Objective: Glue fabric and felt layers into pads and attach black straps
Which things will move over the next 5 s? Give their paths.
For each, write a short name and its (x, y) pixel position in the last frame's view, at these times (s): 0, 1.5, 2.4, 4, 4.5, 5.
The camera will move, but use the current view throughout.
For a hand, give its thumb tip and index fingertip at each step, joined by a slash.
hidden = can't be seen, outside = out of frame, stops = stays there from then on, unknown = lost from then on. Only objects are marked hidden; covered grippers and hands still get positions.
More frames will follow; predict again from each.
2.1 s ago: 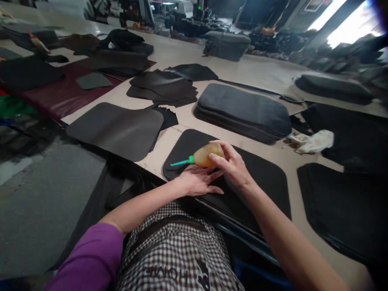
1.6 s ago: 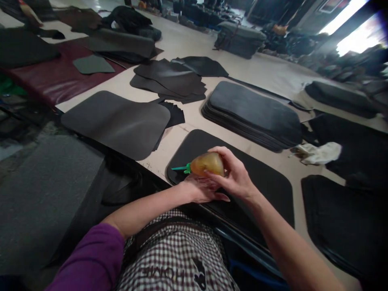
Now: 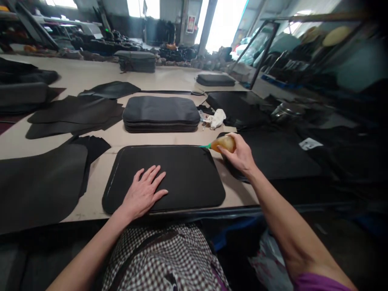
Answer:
glue bottle with green nozzle: (223, 145) (236, 200) (150, 183) hidden hidden (204, 134)
grey felt sheet: (12, 257) (12, 257) (12, 257) outside outside outside
left hand: (166, 191)/(166, 174) (150, 175)/(154, 168) (136, 163)/(144, 172) outside outside outside
right hand: (218, 148)/(224, 137) (241, 215)/(245, 199) (131, 202)/(139, 184) unknown

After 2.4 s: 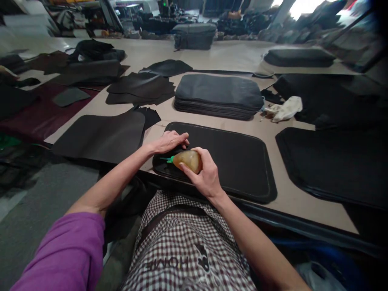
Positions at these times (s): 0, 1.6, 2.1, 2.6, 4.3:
glue bottle with green nozzle: (187, 161) hidden hidden (263, 126) (263, 126)
grey felt sheet: (48, 196) (32, 238) (51, 223) hidden (289, 165)
left hand: (189, 135)/(189, 147) (91, 193)/(93, 194) (22, 201)/(35, 203) (84, 180)/(85, 177) (172, 142)/(164, 134)

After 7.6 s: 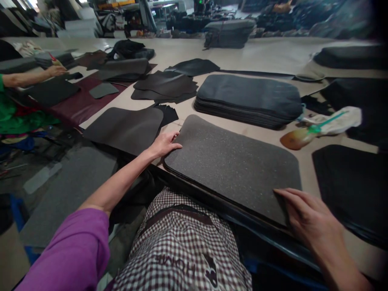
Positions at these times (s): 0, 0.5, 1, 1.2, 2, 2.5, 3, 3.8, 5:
glue bottle with green nozzle: (298, 138) (298, 138) (298, 138) (298, 138) (298, 138) (298, 138) (298, 138) (305, 133) (195, 145)
grey felt sheet: (233, 162) (239, 167) (237, 167) (240, 169) (231, 163) (225, 163) stops
left hand: (181, 146)/(181, 137) (201, 153)/(201, 133) (203, 146)/(198, 131) (208, 152)/(199, 133) (213, 165)/(218, 148) (212, 166)/(219, 150) (211, 165)/(218, 150) (215, 167)/(220, 150) (219, 168)/(216, 149)
right hand: (285, 202)/(276, 192) (277, 201)/(275, 191) (278, 202)/(274, 192) (278, 202)/(275, 192) (311, 188)/(315, 189) (230, 159)/(236, 144) (264, 158)/(278, 150) (298, 132)/(316, 125) (191, 150)/(194, 134)

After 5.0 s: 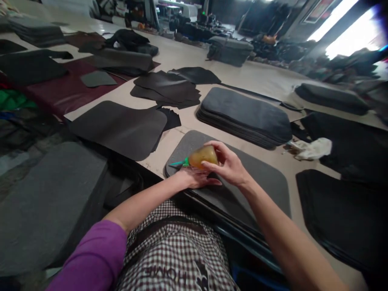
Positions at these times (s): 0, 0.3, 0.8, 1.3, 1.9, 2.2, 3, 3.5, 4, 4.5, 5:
glue bottle with green nozzle: (202, 158) (204, 149) (218, 129) (219, 133) (207, 150) (197, 156) (242, 137) (319, 174) (369, 197) (207, 173) (255, 198)
left hand: (223, 183)/(218, 162) (222, 184)/(220, 165) (223, 183)/(222, 163) (223, 182)/(222, 163) (221, 183)/(218, 166) (221, 182)/(217, 166) (222, 181)/(219, 159) (219, 179)/(218, 159) (211, 162)/(212, 156) (182, 165)/(181, 161) (182, 166)/(178, 159)
right hand: (202, 164)/(204, 147) (203, 155)/(203, 139) (215, 131)/(220, 120) (216, 132)/(222, 125) (205, 149)/(210, 144) (197, 152)/(199, 148) (240, 138)/(246, 129) (317, 176)/(328, 165) (364, 197)/(382, 189) (203, 180)/(208, 163) (253, 207)/(255, 187)

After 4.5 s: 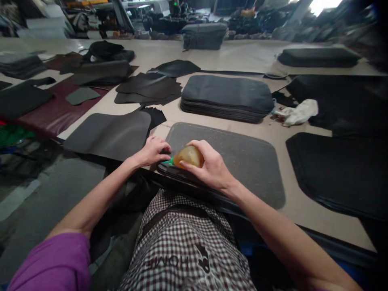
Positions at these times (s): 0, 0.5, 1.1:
glue bottle with green nozzle: (188, 158) (234, 170) (379, 230)
right hand: (182, 163)/(185, 148) (228, 176)/(229, 158) (378, 234)/(382, 214)

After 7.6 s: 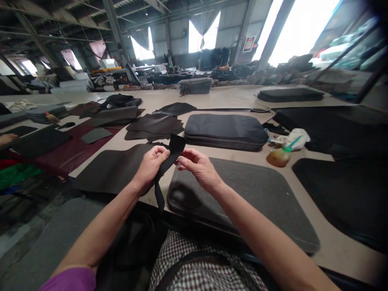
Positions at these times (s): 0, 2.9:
black fabric strap: (166, 163) (237, 234)
left hand: (172, 151)/(167, 155) (235, 218)/(226, 214)
right hand: (179, 158)/(176, 153) (237, 226)/(223, 221)

